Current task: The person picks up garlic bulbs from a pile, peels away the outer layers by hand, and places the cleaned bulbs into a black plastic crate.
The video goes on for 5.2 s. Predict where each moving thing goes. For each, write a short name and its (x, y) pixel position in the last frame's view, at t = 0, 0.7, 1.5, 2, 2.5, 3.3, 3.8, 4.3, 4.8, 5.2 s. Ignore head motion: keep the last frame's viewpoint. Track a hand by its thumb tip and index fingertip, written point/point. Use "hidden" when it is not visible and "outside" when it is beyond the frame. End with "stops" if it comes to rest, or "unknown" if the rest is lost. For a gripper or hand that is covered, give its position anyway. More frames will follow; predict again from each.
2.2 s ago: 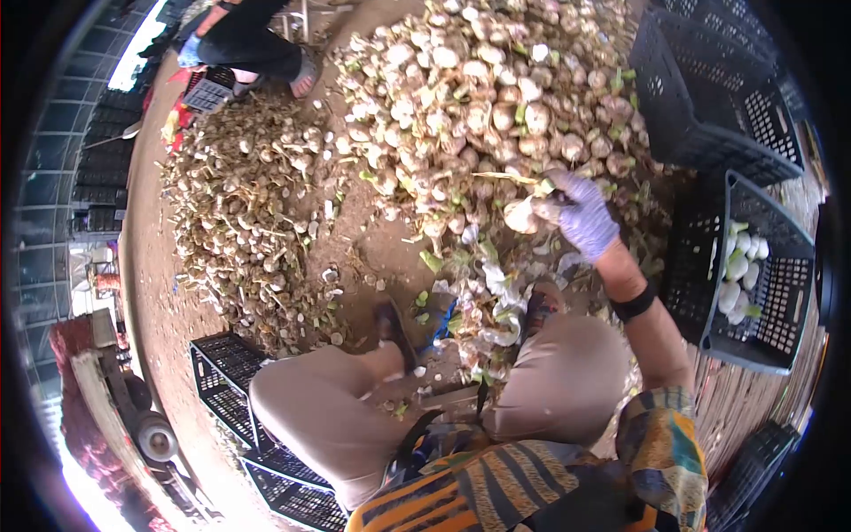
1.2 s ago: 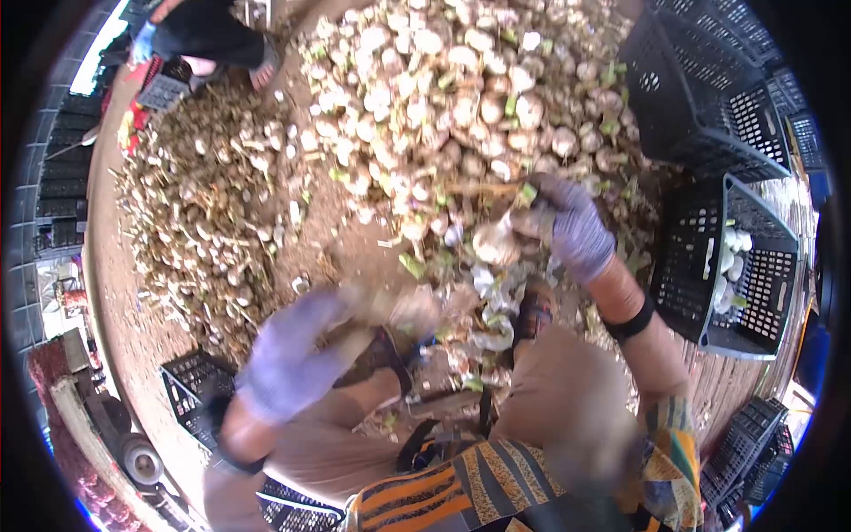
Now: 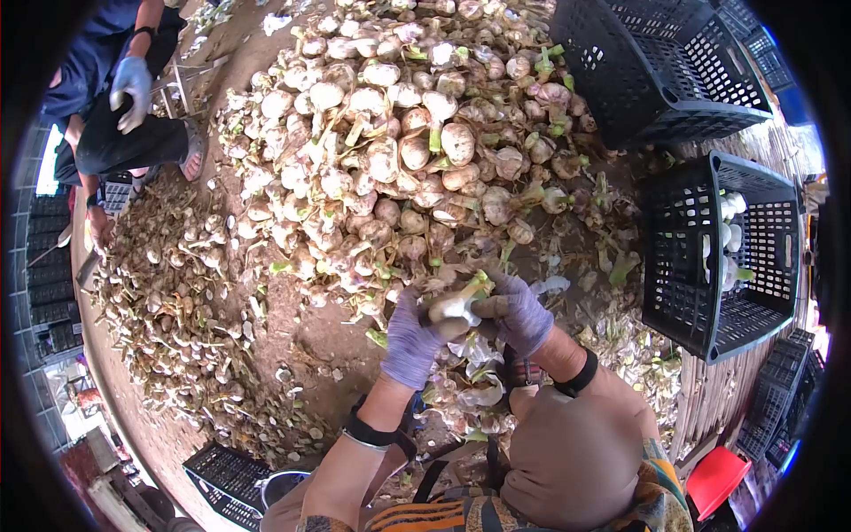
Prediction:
garlic bulb with green stem: (449, 313) (445, 321) (443, 298) (499, 290) (639, 129) (675, 64) stops
garlic bulb with green stem: (520, 231) (520, 231) (520, 231) (520, 231) (520, 231) (485, 286) (473, 298) (461, 293) (455, 296) (464, 296)
left hand: (468, 325)/(451, 286) (436, 310)/(454, 293) (430, 294)/(459, 295) (446, 316)/(432, 279) (468, 383)/(473, 358) (498, 302)/(479, 266) (483, 311)/(473, 266) (480, 308)/(462, 269) (427, 270)/(464, 275) (470, 297)/(469, 276)
right hand: (477, 301)/(469, 273) (466, 327)/(447, 298) (537, 265)/(530, 251) (521, 268)/(513, 275) (676, 156)/(643, 134) (506, 280)/(484, 272) (492, 281)/(487, 275) (489, 289)/(479, 266) (490, 299)/(479, 268) (491, 301)/(484, 278)

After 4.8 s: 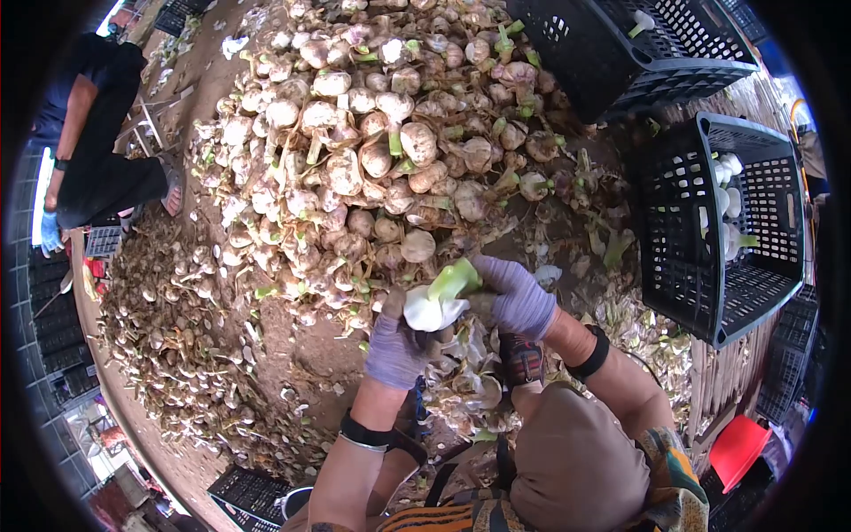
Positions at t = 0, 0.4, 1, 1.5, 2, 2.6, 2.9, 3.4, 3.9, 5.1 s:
garlic bulb with green stem: (429, 307) (438, 307) (467, 307) (480, 279) (754, 220) hidden hidden hidden hidden hidden
garlic bulb with green stem: (469, 201) (469, 201) (469, 201) (469, 201) (469, 201) (450, 283) (448, 294) (425, 290) (415, 294) (450, 297)
left hand: (392, 286)/(436, 284) (439, 311)/(441, 285) (432, 298)/(435, 281) (459, 385)/(463, 357) (439, 400)/(438, 390) (472, 309)/(442, 253) (460, 316)/(439, 266) (447, 306)/(424, 267) (390, 297)/(440, 290) (438, 301)/(438, 292)
right hand: (466, 307)/(451, 275) (467, 309)/(459, 284) (473, 298)/(464, 286) (498, 259)/(490, 263) (529, 183)/(528, 176) (471, 253)/(464, 254) (465, 272)/(462, 270) (461, 297)/(451, 279) (491, 274)/(481, 261) (479, 315)/(471, 296)

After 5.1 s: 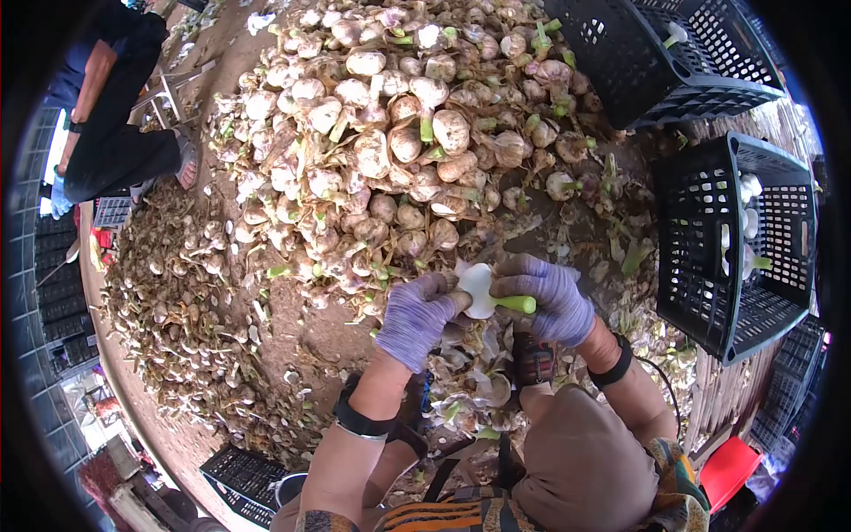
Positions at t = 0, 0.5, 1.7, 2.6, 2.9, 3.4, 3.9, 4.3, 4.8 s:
garlic bulb with green stem: hidden hidden (453, 302) (451, 308) (457, 304) (460, 303) (455, 309) (491, 317) (506, 282)
left hand: (463, 294)/(462, 285) (465, 301)/(460, 301) (476, 312)/(449, 274) (453, 317)/(454, 282) (475, 326)/(453, 285) (464, 314)/(461, 287) (452, 309)/(465, 295) (455, 299)/(449, 281) (493, 381)/(491, 366)
right hand: (504, 312)/(498, 292) (510, 298)/(506, 281) (483, 302)/(484, 271) (495, 310)/(483, 279) (481, 302)/(471, 287) (488, 314)/(482, 299) (515, 277)/(510, 243) (508, 296)/(497, 292) (528, 264)/(517, 252)

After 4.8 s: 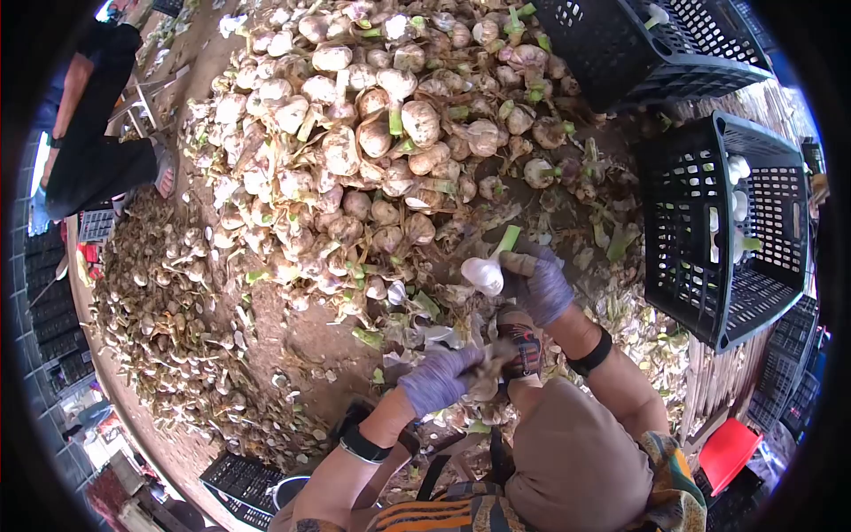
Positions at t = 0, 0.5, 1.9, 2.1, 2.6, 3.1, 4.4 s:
garlic bulb with green stem: (483, 275) (466, 281) hidden hidden hidden hidden hidden
garlic bulb with green stem: (483, 137) (483, 137) (466, 198) (460, 274) (450, 275) (445, 276) (460, 281)
left hand: (476, 377)/(473, 362) (463, 297)/(468, 302) (448, 293)/(441, 263) (459, 285)/(453, 234) (458, 296)/(442, 242) (458, 299)/(428, 243) (460, 287)/(442, 260)
right hand: (504, 257)/(493, 244) (493, 270)/(486, 268) (486, 194)/(489, 175) (491, 252)/(474, 240) (465, 252)/(464, 249) (462, 259)/(459, 234) (487, 247)/(472, 255)

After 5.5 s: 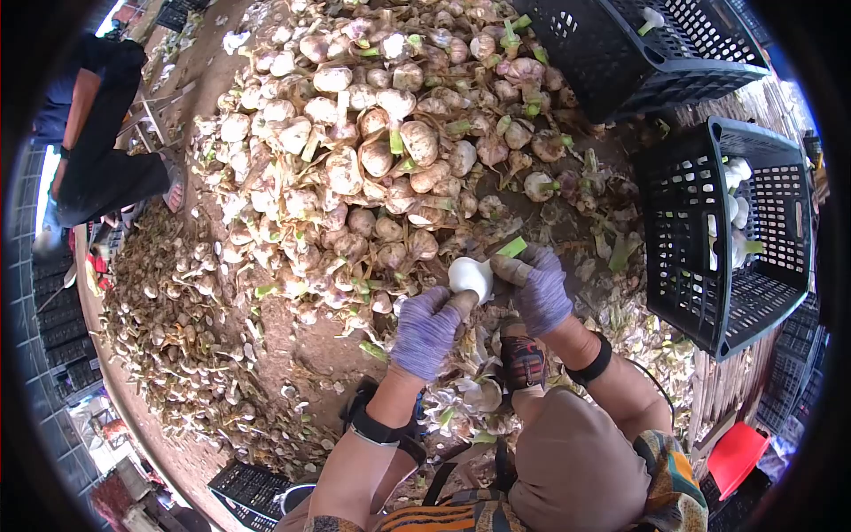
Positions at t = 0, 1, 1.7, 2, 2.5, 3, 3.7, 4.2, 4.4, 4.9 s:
garlic bulb with green stem: (469, 279) (543, 239) hidden hidden hidden hidden hidden hidden hidden hidden
garlic bulb with green stem: (539, 186) (539, 186) (480, 268) (472, 287) (459, 285) (451, 290) (464, 294) (462, 314) (448, 310) (471, 296)
left hand: (470, 299)/(471, 304) (465, 338)/(461, 332) (491, 298)/(471, 242) (482, 304)/(469, 260) (460, 283)/(456, 261) (441, 279)/(450, 270) (460, 292)/(466, 279) (441, 332)/(457, 306) (443, 319)/(449, 285) (413, 342)/(413, 302)
right hand: (501, 257)/(494, 263) (552, 244)/(551, 218) (524, 250)/(513, 242) (489, 261)/(481, 265) (487, 286)/(475, 247) (479, 303)/(467, 276) (489, 287)/(484, 264) (514, 267)/(516, 213) (497, 299)/(495, 255) (494, 272)/(485, 271)

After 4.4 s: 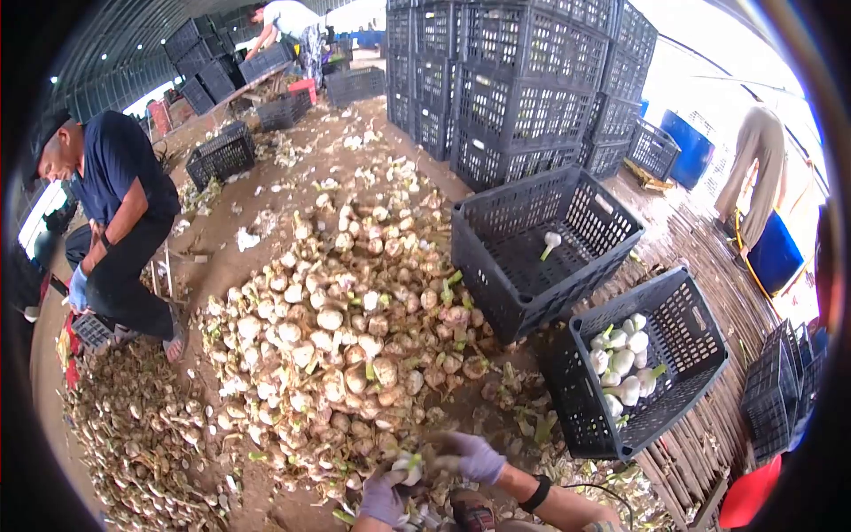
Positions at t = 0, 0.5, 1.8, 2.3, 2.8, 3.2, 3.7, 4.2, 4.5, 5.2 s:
garlic bulb with green stem: (407, 468) (420, 463) (414, 460) (415, 459) (594, 329) hidden hidden hidden hidden hidden
large garlic bulb with green stem: (384, 371) (384, 371) (384, 371) (384, 371) (384, 371) (385, 368) (380, 458) (405, 468) (408, 469) (400, 466)
left hand: (404, 473)/(406, 456) (386, 479)/(385, 460) (402, 463)/(406, 460) (408, 468)/(410, 470) outside (400, 484)/(396, 473) (384, 458)/(374, 437) (422, 474)/(399, 444) (420, 480)/(402, 441) (392, 455)/(403, 448)
right hand: (436, 457)/(434, 435) (436, 447)/(430, 448) (431, 470)/(428, 458) (432, 469)/(427, 458) (542, 373)/(513, 347) (385, 382)/(386, 354) (413, 469)/(392, 438) (418, 444)/(415, 445) (419, 447)/(419, 451) (424, 454)/(421, 449)

